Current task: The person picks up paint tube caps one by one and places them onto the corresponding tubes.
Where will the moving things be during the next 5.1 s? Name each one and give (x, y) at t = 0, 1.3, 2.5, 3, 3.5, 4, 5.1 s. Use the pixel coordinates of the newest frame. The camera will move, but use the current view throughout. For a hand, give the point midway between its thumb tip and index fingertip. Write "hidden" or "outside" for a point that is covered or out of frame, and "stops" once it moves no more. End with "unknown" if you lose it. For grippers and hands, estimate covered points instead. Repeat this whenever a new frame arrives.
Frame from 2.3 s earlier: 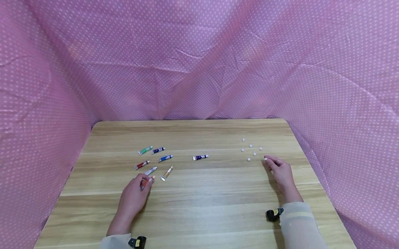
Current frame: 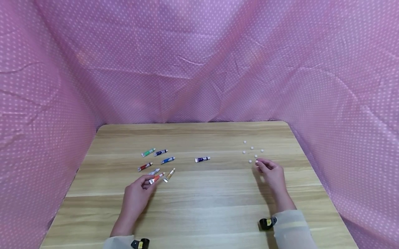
orange paint tube: (157, 178) (166, 180) (183, 178) (189, 175) (194, 175) (200, 176) (203, 176)
small white cap: (257, 161) (242, 164) (230, 166) (225, 169) (220, 171) (215, 173) (212, 175)
left hand: (154, 179) (162, 182) (178, 179) (183, 176) (189, 176) (195, 177) (199, 177)
right hand: (254, 160) (240, 164) (228, 167) (222, 170) (218, 171) (213, 173) (210, 175)

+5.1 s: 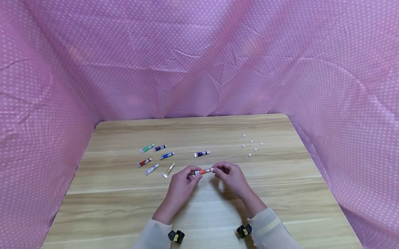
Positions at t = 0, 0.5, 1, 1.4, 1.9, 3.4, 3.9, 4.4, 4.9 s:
small white cap: (213, 169) (213, 171) (213, 173) (215, 174) (214, 173) (214, 174) (217, 175) stops
left hand: (199, 173) (199, 173) (200, 174) (201, 175) (200, 175) (200, 176) (202, 177) stops
right hand: (210, 169) (209, 170) (212, 173) (213, 174) (213, 176) (211, 171) (214, 177) stops

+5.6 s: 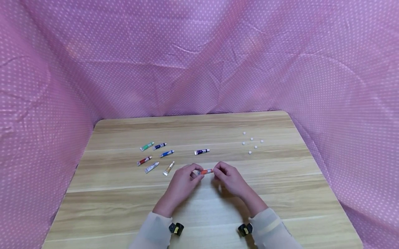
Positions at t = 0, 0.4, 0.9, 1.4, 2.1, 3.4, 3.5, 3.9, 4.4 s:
orange paint tube: (205, 172) (206, 171) (206, 167) (204, 165) (202, 159) stops
small white cap: (213, 170) (214, 170) (214, 165) (211, 164) (210, 157) stops
left hand: (201, 173) (202, 173) (202, 170) (201, 168) (198, 161) (196, 158) (195, 157) (183, 158) (164, 164)
right hand: (210, 172) (211, 171) (219, 164) (236, 154) (250, 149) (248, 151) (248, 151) stops

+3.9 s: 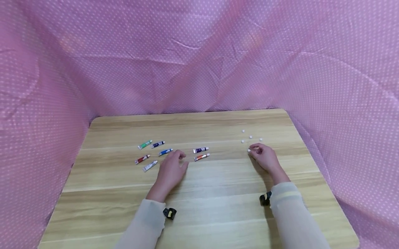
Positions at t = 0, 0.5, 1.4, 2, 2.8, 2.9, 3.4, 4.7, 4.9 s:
left hand: (184, 159) (164, 165) (163, 167) (164, 169) (161, 169) (161, 169) (158, 167) (161, 165) (163, 165)
right hand: (246, 149) (245, 149) (245, 150) (246, 151) (249, 149) (250, 148) (255, 147) (248, 146) (246, 147)

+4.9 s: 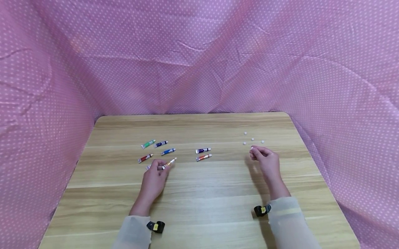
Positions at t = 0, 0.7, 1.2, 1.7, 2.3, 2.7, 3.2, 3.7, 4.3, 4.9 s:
yellow paint tube: (170, 163) (173, 163) (177, 164) (179, 165) (179, 163) (182, 163) (185, 164) (190, 165) (195, 165) (201, 167)
small white cap: (252, 147) (244, 147) (241, 149) (239, 149) (237, 149) (234, 151) (230, 153) (224, 157) (220, 159) (213, 164)
left hand: (166, 164) (169, 164) (173, 165) (175, 165) (175, 165) (177, 166) (180, 166) (185, 167) (190, 167) (195, 169)
right hand: (248, 148) (241, 148) (238, 149) (237, 149) (234, 149) (231, 151) (227, 152) (221, 157) (218, 160) (210, 164)

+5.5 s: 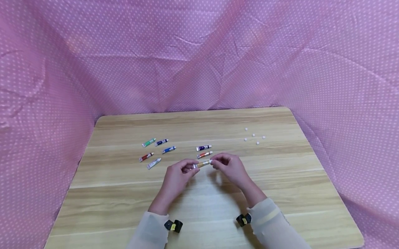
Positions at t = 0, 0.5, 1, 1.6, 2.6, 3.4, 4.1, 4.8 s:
right hand: (208, 161) (208, 161) (212, 164) (211, 157) (210, 162) (211, 166) stops

